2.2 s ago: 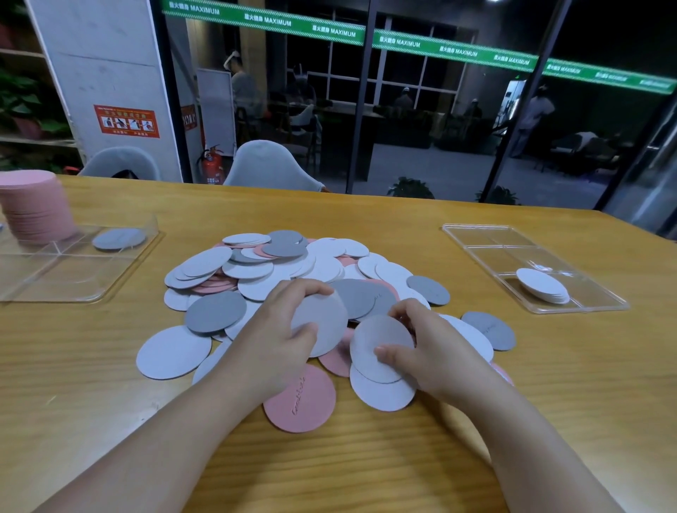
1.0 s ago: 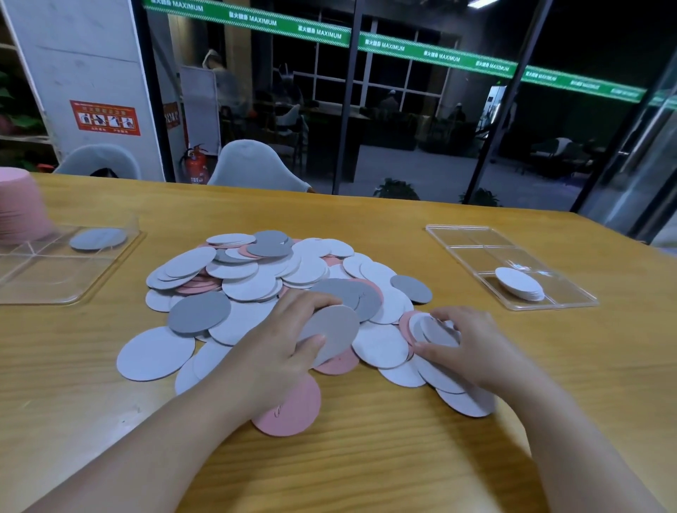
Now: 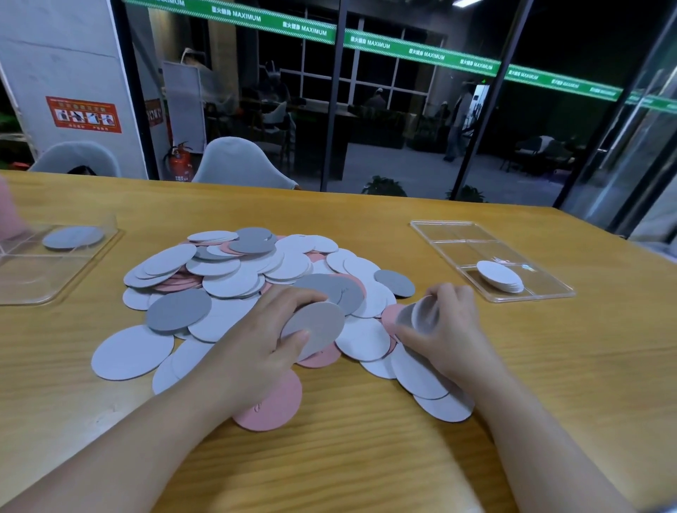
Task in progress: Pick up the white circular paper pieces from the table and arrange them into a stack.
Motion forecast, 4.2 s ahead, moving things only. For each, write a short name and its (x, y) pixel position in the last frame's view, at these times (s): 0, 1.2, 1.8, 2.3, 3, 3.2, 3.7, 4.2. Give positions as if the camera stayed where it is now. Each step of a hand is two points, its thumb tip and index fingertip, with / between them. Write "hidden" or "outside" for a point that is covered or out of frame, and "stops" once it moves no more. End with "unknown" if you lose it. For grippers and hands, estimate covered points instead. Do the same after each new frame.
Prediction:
stack of white paper discs: (313, 329) (316, 327) (329, 335) (326, 331) (330, 342) (337, 345) (344, 345) (343, 343)
white paper disc: (421, 315) (363, 330) (351, 332) (339, 325) hidden hidden hidden hidden
white paper disc: (418, 372) (418, 372) (418, 372) (431, 375) (373, 347) (359, 346) (353, 345) (352, 346)
white paper disc: (445, 403) (445, 403) (445, 403) (445, 403) (445, 403) (445, 397) (443, 386) (406, 370)
left hand: (309, 332)/(333, 303) (330, 332)/(348, 305) (323, 341)/(351, 299) (320, 329)/(344, 289) (328, 341)/(358, 303) (337, 346)/(362, 299) (336, 347)/(360, 303) (333, 348)/(365, 312)
right hand: (393, 320)/(420, 296) (356, 329)/(362, 332) (387, 355)/(390, 315) (409, 396)/(406, 327) (382, 344)/(394, 345) (364, 344)/(382, 346) (424, 387)/(424, 343) (411, 349)/(420, 348)

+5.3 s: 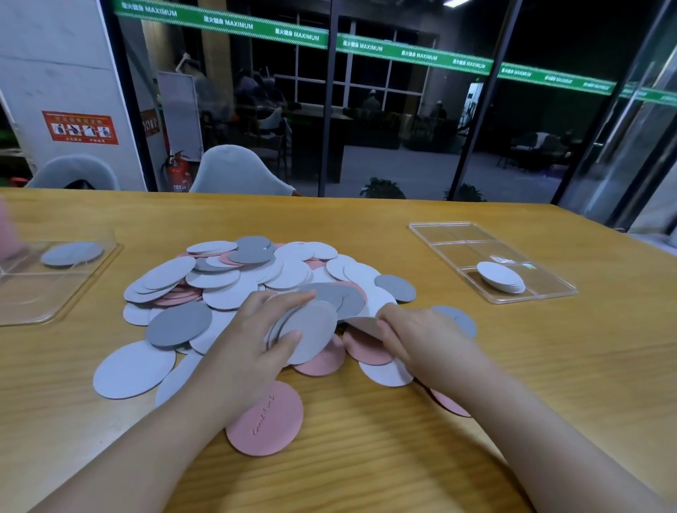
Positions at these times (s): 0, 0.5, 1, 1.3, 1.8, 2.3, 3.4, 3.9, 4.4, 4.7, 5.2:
stack of white paper discs: (304, 330) (306, 329) (306, 330) (307, 331) (307, 330) (303, 332) (307, 330) (304, 324) (296, 323) (316, 323) (312, 333)
white paper disc: (367, 326) (322, 336) (309, 334) (313, 335) (312, 336) hidden hidden hidden hidden hidden hidden
white paper disc: (386, 370) (386, 370) (380, 369) (380, 368) (368, 360) (312, 338) (320, 329) (317, 321) hidden hidden hidden
pair of white paper discs: (374, 303) (374, 303) (374, 303) (374, 303) (374, 303) hidden (385, 283) (385, 267) (331, 311) (330, 321) hidden
left hand: (304, 327)/(323, 293) (313, 325)/(331, 302) (309, 330)/(332, 305) (312, 328)/(334, 304) (308, 328)/(332, 306) (314, 342)/(335, 300) (313, 338)/(327, 298) (305, 331)/(319, 290) (313, 324)/(314, 281) (313, 334)/(328, 283) (317, 359)/(308, 285)
right hand: (374, 311)/(380, 322) (343, 316)/(347, 328) (375, 381)/(389, 359) (378, 371)/(391, 363) (391, 359)/(390, 371) (338, 319)/(342, 327) (377, 299)/(396, 260) (398, 260)/(408, 247) (344, 311)/(345, 293) (334, 323)/(323, 276) (325, 347)/(309, 282)

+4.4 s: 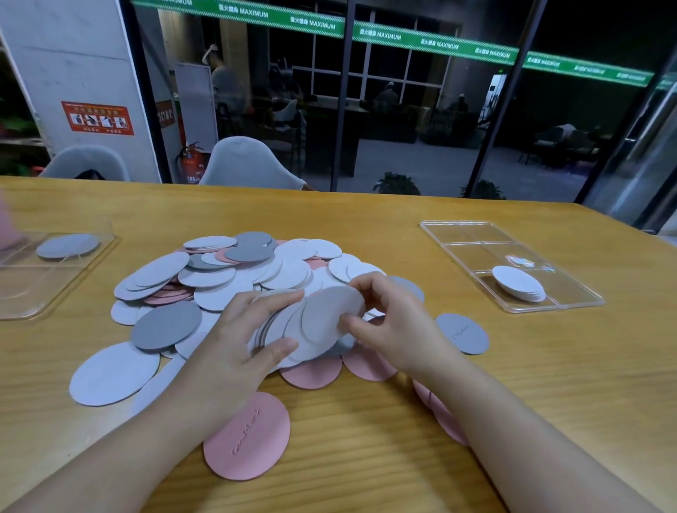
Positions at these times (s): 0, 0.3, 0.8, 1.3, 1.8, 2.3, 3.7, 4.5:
stack of white paper discs: (286, 332) (309, 333) (305, 343) (257, 330) (99, 320) (75, 343) (29, 327) (31, 336)
white paper disc: hidden hidden (181, 399) (181, 399) (166, 391) (126, 393) outside hidden
white paper disc: (114, 372) (114, 372) (114, 372) (114, 372) (114, 372) (114, 372) (103, 377) (100, 357)
left hand: (305, 334)/(307, 287) (304, 345)/(321, 290) (306, 373)/(299, 292) (256, 348)/(254, 274) (102, 334)/(81, 269) (67, 348)/(61, 279) (45, 325)/(16, 263) (24, 364)/(61, 301)
right hand: (342, 318)/(342, 300) (329, 332)/(319, 280) (320, 357)/(305, 285) (264, 345)/(271, 276) (158, 433)/(195, 353) (154, 394)/(188, 378) (99, 391)/(115, 354) (115, 344)/(127, 350)

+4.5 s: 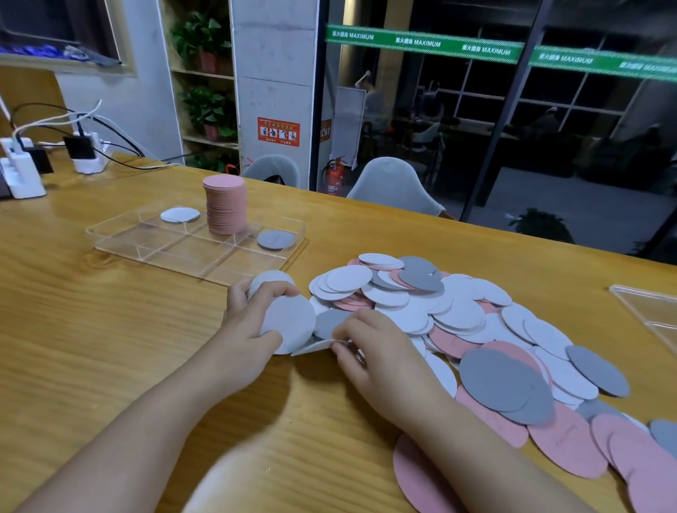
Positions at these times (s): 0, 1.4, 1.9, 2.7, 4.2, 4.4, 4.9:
stack of white paper discs: (281, 315) (319, 332) (322, 333) (331, 329) (325, 331) (321, 328) (329, 334)
white paper disc: hidden (381, 340) (390, 321) (338, 338) (334, 340) (330, 337) hidden
white paper disc: hidden hidden hidden (402, 318) (390, 328) (394, 329) (335, 348)
left hand: (273, 335)/(304, 293) (317, 345)/(342, 314) (321, 344)/(347, 313) (327, 336)/(351, 308) (326, 335)/(350, 304) (321, 330)/(346, 300) (332, 336)/(352, 302)
right hand: (333, 340)/(335, 347) (361, 366)/(376, 324) (404, 313)/(412, 322) (396, 334)/(402, 310) (407, 320)/(411, 331) (414, 307)/(417, 316) (376, 358)/(378, 323)

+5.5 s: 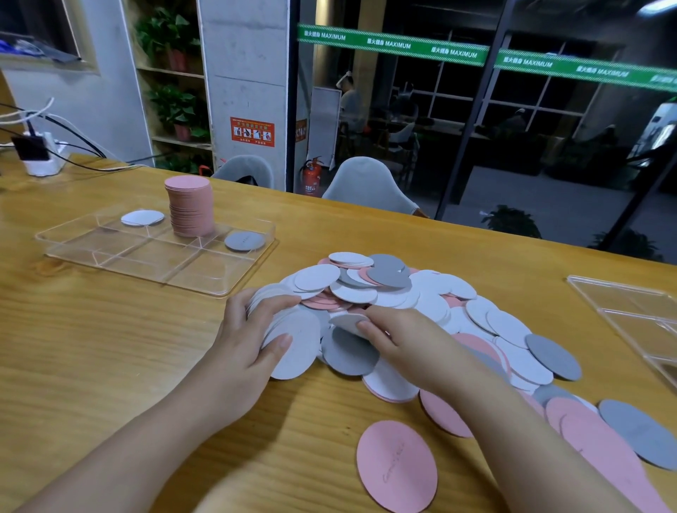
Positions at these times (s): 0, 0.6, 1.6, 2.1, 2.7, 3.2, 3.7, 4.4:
white paper disc: (351, 323) (312, 341) (296, 343) (293, 342) hidden hidden hidden hidden
gray paper disc: (349, 351) (326, 423) stops
white paper disc: hidden hidden (359, 335) (353, 322) (310, 346) (294, 344) (295, 344) hidden
white paper disc: (389, 380) (389, 380) (389, 380) (389, 380) (389, 380) (390, 370) (385, 351) (300, 354)
left hand: (290, 331)/(309, 303) (292, 336)/(305, 299) (294, 336)/(318, 312) (293, 336)/(317, 310) (307, 355)/(318, 310) (296, 346)/(318, 311) (296, 346)/(322, 309) (300, 351)/(321, 313)
right hand: (358, 317)/(375, 339) (324, 329)/(334, 337) (361, 340)/(389, 339) (359, 322)/(372, 328) (339, 329)/(338, 338) (386, 389)/(398, 354) (386, 340)/(415, 352) (335, 336)/(325, 338)

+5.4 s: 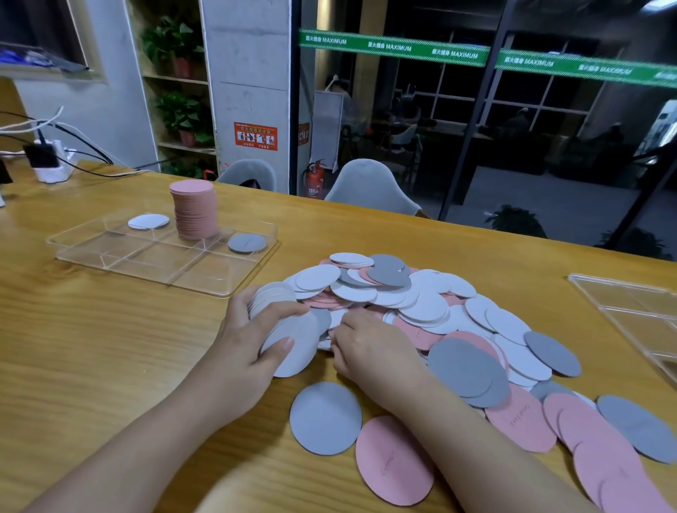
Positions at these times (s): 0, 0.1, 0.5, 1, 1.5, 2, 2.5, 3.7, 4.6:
stack of white paper discs: (285, 331) (279, 325) (279, 322) (280, 322) (286, 322) (262, 302) (261, 300) (247, 297) (261, 304)
white paper disc: (328, 343) (328, 342) (334, 339) (333, 330) (299, 330) (270, 307) (268, 309) hidden hidden
small bunch of white paper discs: (314, 279) (314, 279) (314, 279) (314, 279) (314, 279) (314, 279) (299, 281) (292, 303) (282, 308)
left hand: (296, 338)/(313, 308) (287, 332)/(310, 304) (289, 326)/(311, 302) (299, 327)/(311, 302) (297, 341)/(313, 301) (275, 315)/(282, 281) (269, 313)/(284, 288) (268, 296)/(277, 280) (274, 315)/(277, 286)
right hand: (347, 374)/(352, 366) (346, 354)/(355, 359) (351, 332)/(357, 345) (360, 305)/(354, 318) (325, 315)/(312, 307) (316, 278)/(318, 256) (287, 296)/(295, 254) (271, 334)/(291, 260) (252, 359)/(280, 267)

